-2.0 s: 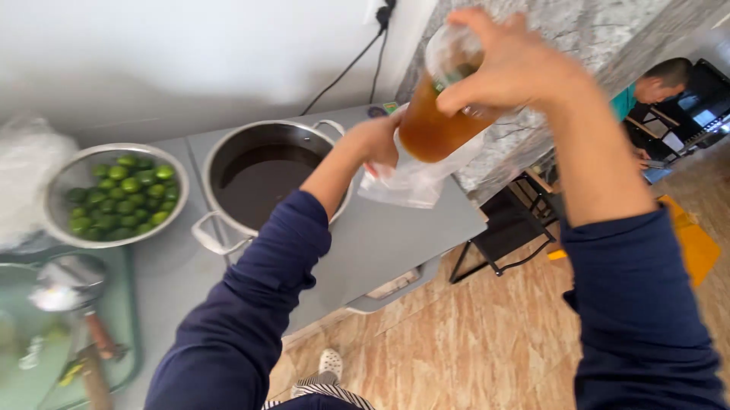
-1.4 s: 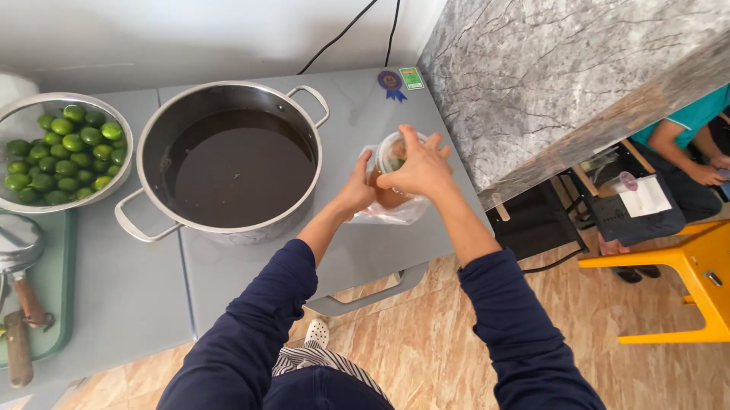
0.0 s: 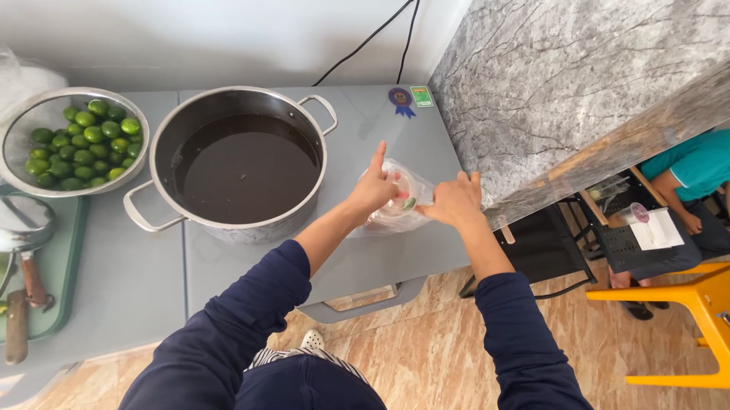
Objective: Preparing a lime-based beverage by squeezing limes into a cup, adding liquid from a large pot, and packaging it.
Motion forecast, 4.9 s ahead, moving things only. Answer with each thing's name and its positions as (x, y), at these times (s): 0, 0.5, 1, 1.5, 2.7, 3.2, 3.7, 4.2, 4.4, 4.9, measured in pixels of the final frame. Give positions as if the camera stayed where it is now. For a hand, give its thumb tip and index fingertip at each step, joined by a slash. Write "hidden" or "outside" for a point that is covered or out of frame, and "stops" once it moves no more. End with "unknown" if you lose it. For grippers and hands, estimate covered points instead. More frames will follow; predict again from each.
clear plastic cup of tea: (391, 199) (391, 199) (410, 216) outside hidden hidden hidden hidden hidden hidden
small clear plastic bag: (396, 202) (401, 198) (412, 205) outside hidden hidden hidden hidden hidden hidden
left hand: (391, 193)/(379, 143) (428, 146)/(401, 144) (444, 127)/(438, 35) outside unknown
right hand: (422, 209)/(439, 206) (434, 166)/(431, 167) (464, 149)/(445, 160) (23, 326)/(35, 327) unknown

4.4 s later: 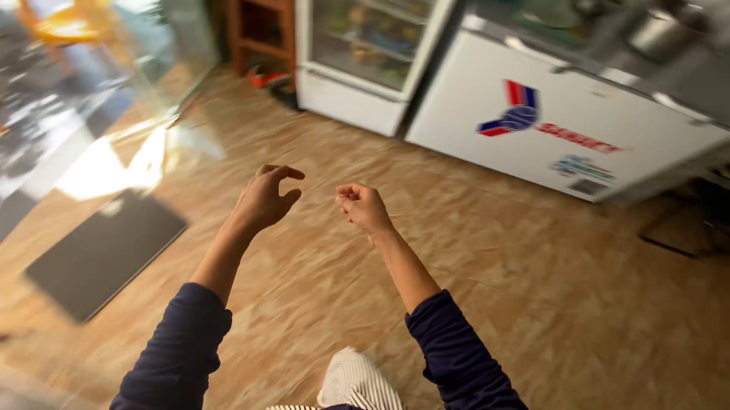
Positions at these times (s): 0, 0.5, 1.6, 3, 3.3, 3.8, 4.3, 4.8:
glass pot lid: (556, 10) (556, 10) (542, 11) (668, 27) (669, 23) (678, 14) stops
metal colander of limes: outside outside outside outside outside outside (589, 7) outside
left hand: (297, 197)/(299, 178) (526, 76)/(522, 48) (548, 6)/(540, 12) (686, 17)/(688, 14) (694, 9)/(689, 4) outside outside outside
right hand: (335, 200)/(334, 196) (555, 83)/(550, 82) (590, 2)/(585, 3) (698, 20)/(698, 20) (698, 18)/(697, 20) outside (605, 7)/(602, 11) outside

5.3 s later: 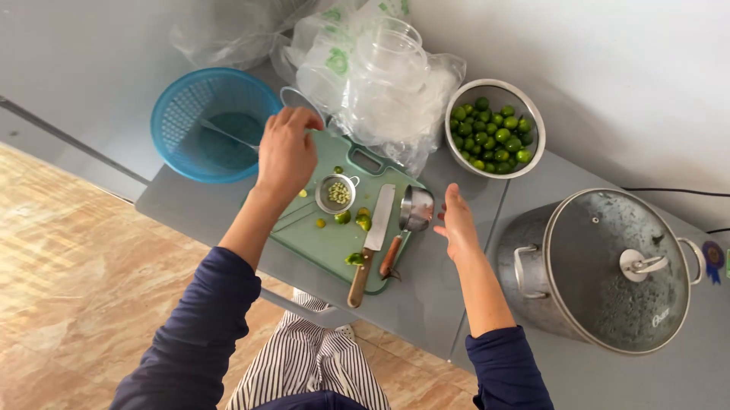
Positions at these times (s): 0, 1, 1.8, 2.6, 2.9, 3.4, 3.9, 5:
glass pot lid: (619, 270) (619, 270) (619, 270) (619, 270) (619, 270) (619, 270) (587, 276) (427, 241)
large steel pot: (595, 270) (595, 270) (595, 270) (595, 270) (595, 270) (595, 270) (576, 277) (423, 245)
blue plastic basket: (217, 125) (170, 66) (190, 21) outside (292, 3) stops
green cutting board: (336, 211) (299, 188) (262, 187) (248, 179) (245, 174) stops
steel ladle with wooden handle: (415, 214) (376, 198) (344, 183) (320, 175) (328, 177) stops
left hand: (304, 138)/(316, 126) (155, 133)/(184, 125) (168, 94)/(203, 88) (275, 32)/(287, 16) (321, 67)/(357, 35) (503, 239)/(492, 222) (533, 258)/(504, 231) (357, 213)/(350, 200)
right hand: (453, 186)/(449, 193) (406, 211)/(382, 214) (378, 186)/(370, 189) (354, 183)/(361, 193) (370, 185)/(375, 188) (650, 239)/(668, 233) (676, 273)/(671, 277) (529, 243)/(530, 245)

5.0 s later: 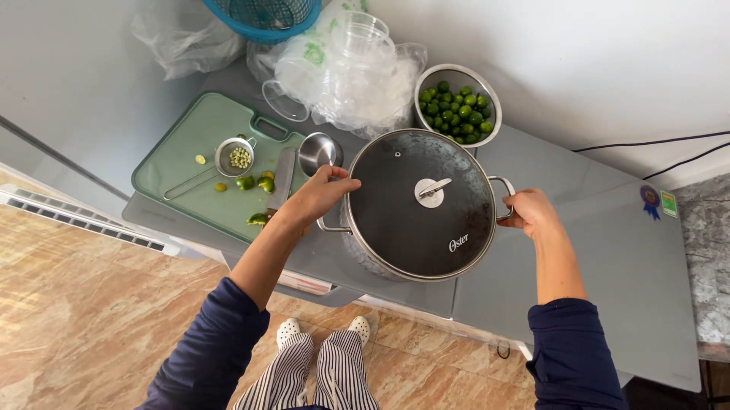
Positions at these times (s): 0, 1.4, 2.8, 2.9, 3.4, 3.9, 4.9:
left hand: (357, 182)/(346, 176) outside unknown
right hand: (506, 197)/(507, 200) outside unknown

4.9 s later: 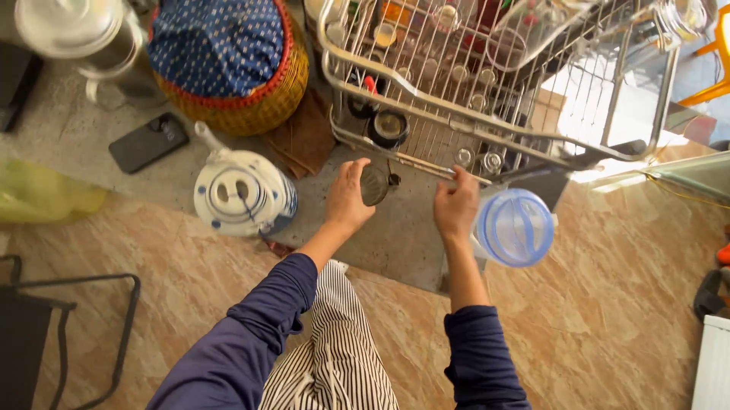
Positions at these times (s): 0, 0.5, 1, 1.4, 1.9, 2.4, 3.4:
small drinking glass: (371, 183) (358, 171) (349, 173) (349, 173) (349, 173) hidden hidden
blue patterned cloth basket lid: (217, 48) (217, 48) (217, 48) (217, 48) (217, 48) (204, 31) (43, 16)
left hand: (372, 202)/(368, 161) (352, 191)/(373, 147) (369, 230)/(378, 203) (331, 196)/(348, 181) (201, 48)/(170, 2) (191, 25)/(189, 9) outside
right hand: (440, 182)/(457, 166) (457, 151)/(469, 142) (371, 228)/(397, 212) (365, 228)/(394, 211) (250, 62)/(242, 51) (257, 1)/outside (204, 59)/(206, 53)

